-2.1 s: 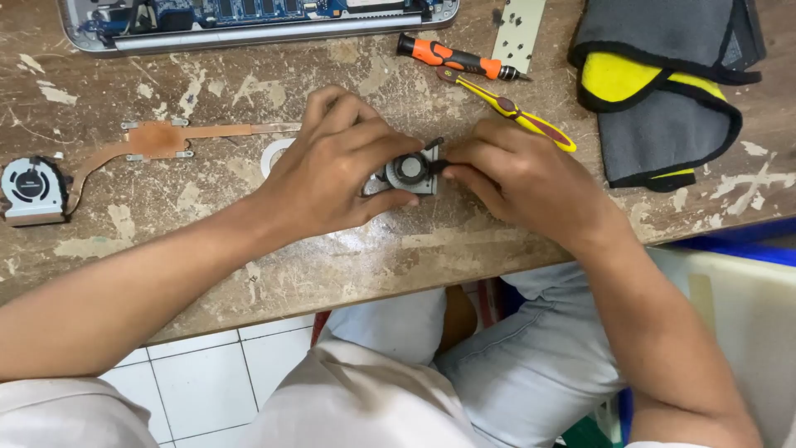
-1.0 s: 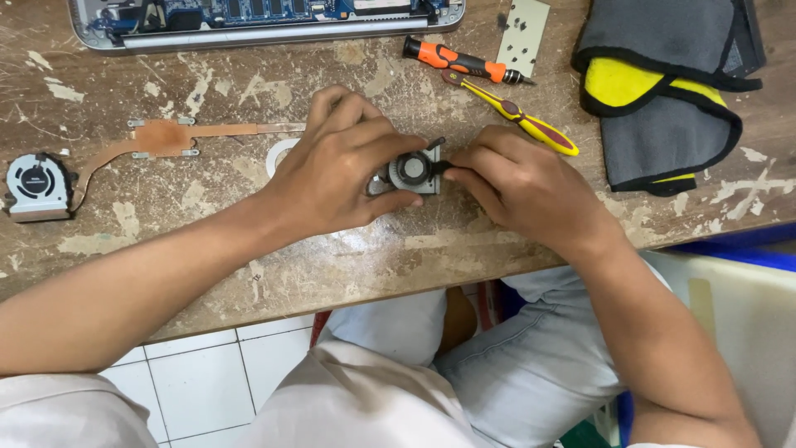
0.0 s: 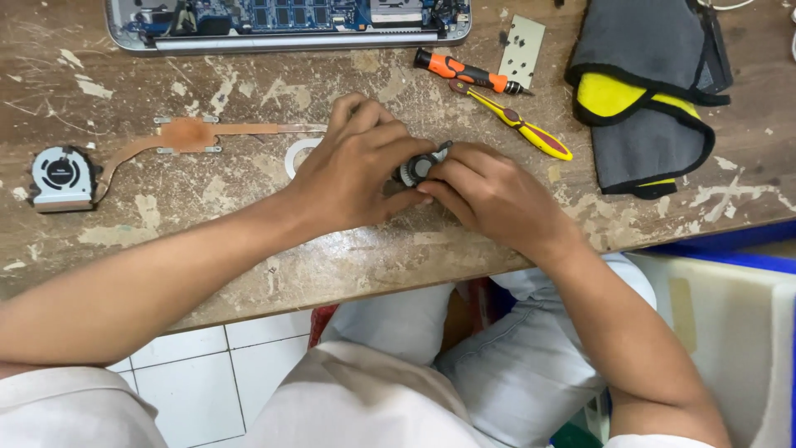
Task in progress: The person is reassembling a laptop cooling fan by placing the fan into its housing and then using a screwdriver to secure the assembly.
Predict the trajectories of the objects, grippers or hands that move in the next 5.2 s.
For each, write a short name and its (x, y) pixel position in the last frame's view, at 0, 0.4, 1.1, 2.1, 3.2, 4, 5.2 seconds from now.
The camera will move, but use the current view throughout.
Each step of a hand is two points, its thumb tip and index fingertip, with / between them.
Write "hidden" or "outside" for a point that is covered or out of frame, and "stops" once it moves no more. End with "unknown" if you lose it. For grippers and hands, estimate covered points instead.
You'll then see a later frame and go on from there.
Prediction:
open round laptop cooling fan: (422, 168) (410, 164) (422, 174) (415, 172) (393, 185) (411, 175) (415, 170)
small black brush: hidden hidden (447, 166) hidden hidden (467, 148) (453, 157)
left hand: (430, 204)/(433, 147) (422, 196)/(432, 141) (429, 215)/(428, 153) (424, 211)/(426, 146) (423, 205)/(410, 157) (405, 209)/(434, 164) outside
right hand: (424, 186)/(439, 179) (400, 178)/(430, 181) (456, 173)/(458, 163) (416, 199)/(428, 195) (398, 174)/(404, 179) (467, 140)/(477, 140) (456, 159)/(449, 152)

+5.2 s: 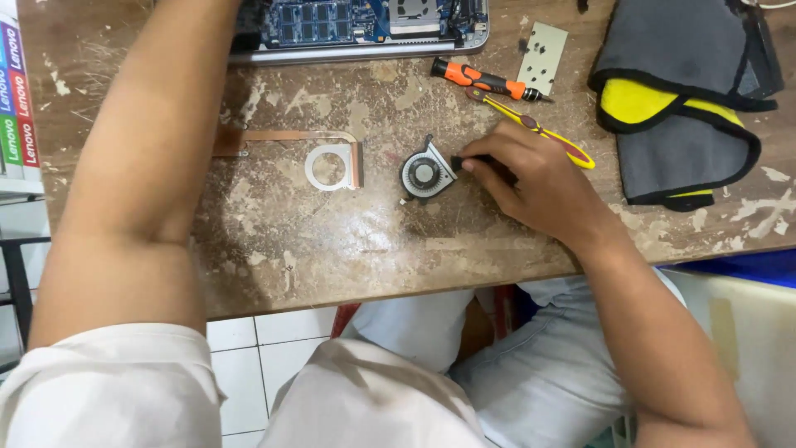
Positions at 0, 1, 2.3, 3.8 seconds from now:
small black brush: (464, 162) (466, 161) (457, 142) (460, 149)
right hand: (467, 164)/(460, 157) (466, 165)/(464, 155) (438, 158)/(441, 151) (438, 163)/(445, 159)

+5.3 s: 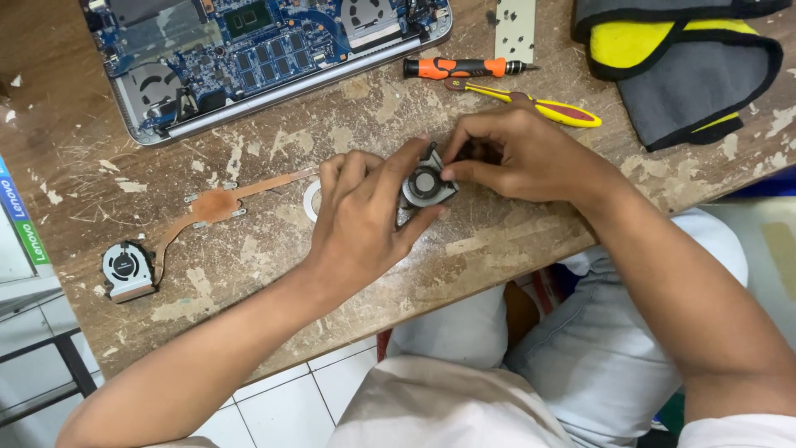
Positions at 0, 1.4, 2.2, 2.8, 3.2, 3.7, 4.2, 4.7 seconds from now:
open round laptop cooling fan: (425, 183) (429, 184) (433, 184) (433, 183) (432, 182) (434, 180) (439, 177) (440, 173)
small black brush: (463, 152) (444, 155) (455, 160) (464, 163) (459, 180) (459, 166) (465, 173) (459, 181)
right hand: (441, 174)/(446, 169) (437, 161)/(435, 157) (426, 158)/(426, 158) (451, 187)/(453, 176) (443, 206)/(450, 193) (454, 176)/(455, 165) (451, 183)/(455, 177) (447, 192)/(455, 182)

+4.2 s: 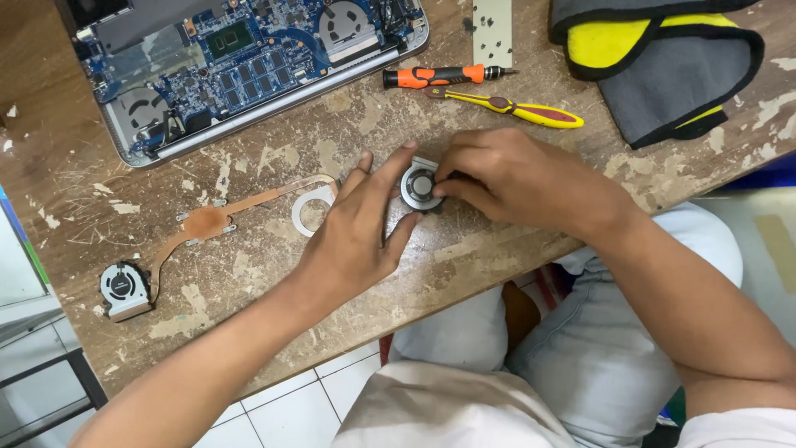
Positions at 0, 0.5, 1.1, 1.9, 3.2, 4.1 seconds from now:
small black brush: (448, 180) (443, 189) (457, 179) hidden (447, 199) (451, 151)
left hand: (420, 216)/(410, 150) (420, 213)/(412, 152) (430, 213)/(424, 150) (434, 227)/(415, 155) (435, 227)/(415, 159) (440, 230)/(412, 156)
right hand: (434, 190)/(439, 184) (431, 200)/(439, 189) (444, 189)/(452, 181) (436, 208)/(445, 204) (440, 201)/(441, 202) (455, 154)/(461, 150)

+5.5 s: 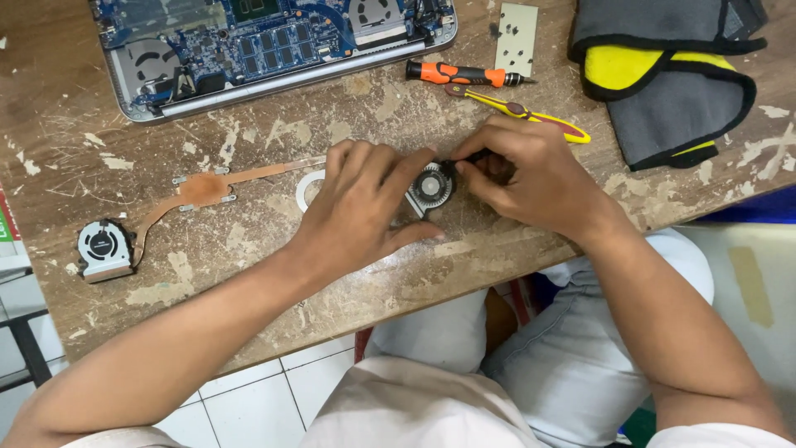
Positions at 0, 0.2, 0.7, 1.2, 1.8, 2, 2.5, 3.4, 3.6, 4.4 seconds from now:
small black brush: (461, 162) (460, 164) (458, 167) (452, 165) (452, 165) (450, 163) (450, 166) (477, 161) (472, 161) (458, 167)
left hand: (443, 238)/(428, 152) (444, 241)/(426, 153) (443, 241)/(423, 157) (445, 239)/(421, 160) (442, 236)/(424, 161) (443, 236)/(423, 161) (446, 237)/(422, 160) (445, 237)/(432, 159) (444, 225)/(435, 155) (441, 218)/(435, 165)
right hand: (458, 165)/(457, 157) (455, 167)/(455, 160) (456, 173)/(462, 167) (444, 170)/(447, 168) (445, 172)/(445, 168) (445, 171)/(443, 166) (442, 172)/(443, 167) (456, 171)/(465, 169) (461, 170)/(460, 164) (464, 173)/(445, 167)

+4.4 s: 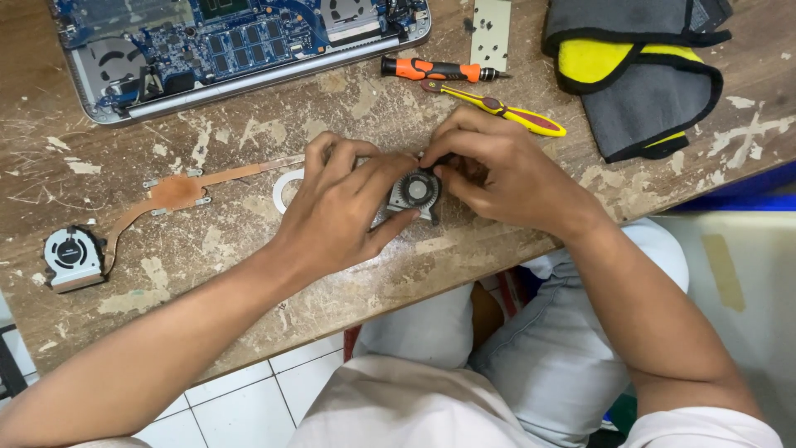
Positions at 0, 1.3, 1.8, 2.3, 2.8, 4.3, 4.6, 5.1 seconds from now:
open round laptop cooling fan: (417, 190) (411, 179) (400, 168) (381, 152) (382, 153) (378, 160) (382, 164) (386, 167)
small black brush: (437, 163) (447, 146) (450, 153) (437, 168) (428, 171) (417, 161) stops
left hand: (422, 214)/(414, 162) (403, 203)/(410, 154) (395, 187)/(382, 146) (380, 171)/(372, 117) (373, 167)/(373, 128) (386, 176)/(382, 122) (390, 183)/(395, 133) (396, 185)/(388, 153)
right hand: (443, 169)/(423, 164) (441, 152)/(435, 142) (438, 160)/(441, 144) (424, 179)/(430, 163) (417, 182)/(425, 169) (409, 172)/(417, 163) (411, 167)/(413, 157) (416, 167)/(421, 158)

